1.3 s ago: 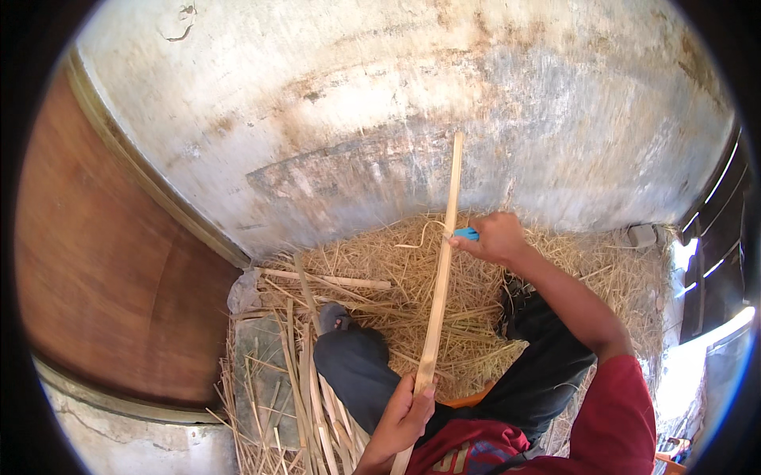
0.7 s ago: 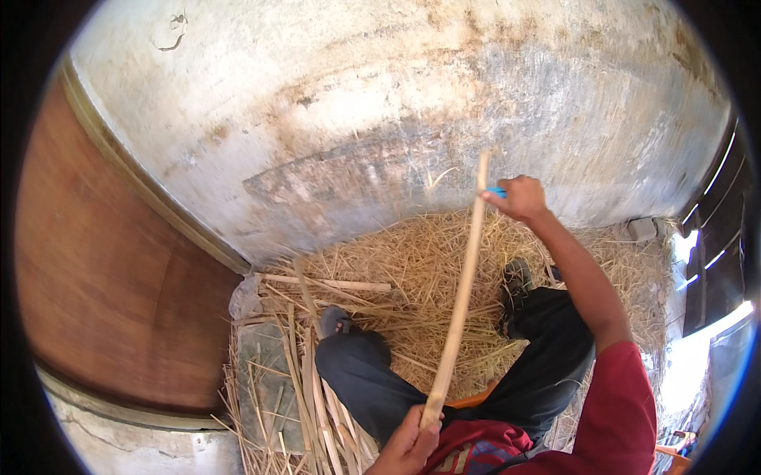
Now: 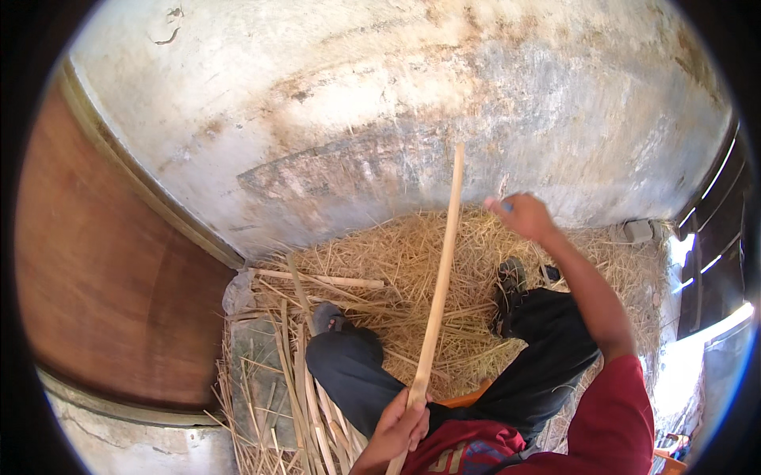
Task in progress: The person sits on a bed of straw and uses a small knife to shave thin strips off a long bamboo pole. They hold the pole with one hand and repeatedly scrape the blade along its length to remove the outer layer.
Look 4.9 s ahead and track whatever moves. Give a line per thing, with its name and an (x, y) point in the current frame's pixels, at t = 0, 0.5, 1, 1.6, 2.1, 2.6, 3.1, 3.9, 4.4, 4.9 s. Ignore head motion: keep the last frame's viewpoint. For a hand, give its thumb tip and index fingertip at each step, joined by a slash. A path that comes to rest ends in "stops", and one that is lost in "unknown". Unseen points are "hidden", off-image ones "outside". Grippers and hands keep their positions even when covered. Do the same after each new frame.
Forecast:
long bamboo strip: (439, 303) (420, 285) (453, 306) (439, 298) (432, 298) (443, 306) (449, 313) (435, 302) (472, 315) (446, 302)
blue utility knife: (507, 207) (440, 294) (491, 207) (476, 200) (459, 241) (477, 219) (487, 212) (463, 250) (516, 182) (501, 229)
left hand: (421, 403)/(431, 402) (407, 372)/(424, 371) (429, 413)/(436, 410) (418, 407)/(431, 406) (416, 404)/(428, 404) (408, 410)/(421, 407) (420, 419)/(431, 419) (411, 420)/(423, 417) (430, 438)/(441, 436) (433, 403)/(436, 396)
right hand: (486, 204)/(510, 222) (430, 318)/(461, 286) (469, 211)/(496, 221) (454, 209)/(485, 214) (445, 245)/(477, 245) (457, 225)/(488, 229) (463, 220)/(492, 227) (444, 259)/(474, 253) (504, 177)/(524, 185) (480, 234)/(510, 244)

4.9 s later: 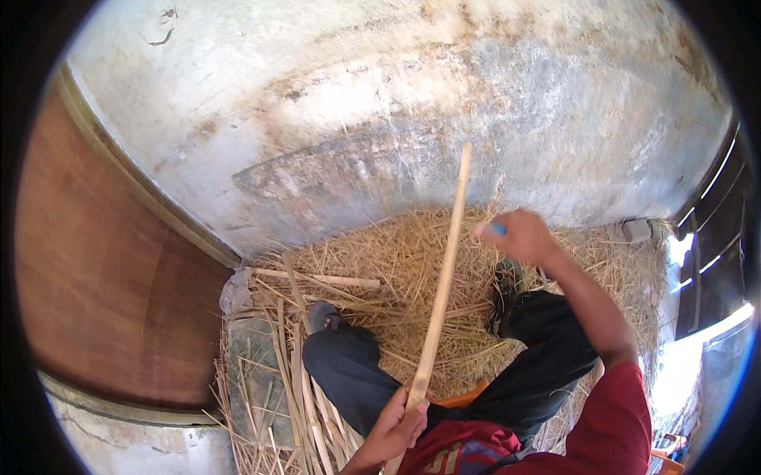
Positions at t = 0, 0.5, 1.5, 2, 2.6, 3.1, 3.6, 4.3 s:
long bamboo strip: (440, 303) (418, 280) (485, 322) (423, 296) (410, 299) (411, 299) (490, 315) (423, 290)
blue utility knife: (497, 229) (436, 287) (535, 170) (467, 258) (424, 318) (426, 317) (545, 167) (440, 256)
left hand: (426, 404)/(430, 397) (408, 375)/(418, 371) (423, 463)/(426, 456) (413, 385)/(420, 375) (404, 378)/(401, 353) (405, 386)/(398, 358) (438, 440)/(439, 419) (402, 373)/(419, 352)
right hand: (475, 234)/(507, 244) (426, 313)/(457, 275) (519, 161)/(540, 184) (451, 271)/(486, 265) (415, 331)/(454, 306) (416, 340)/(449, 312) (528, 156)/(548, 177) (425, 273)/(461, 262)

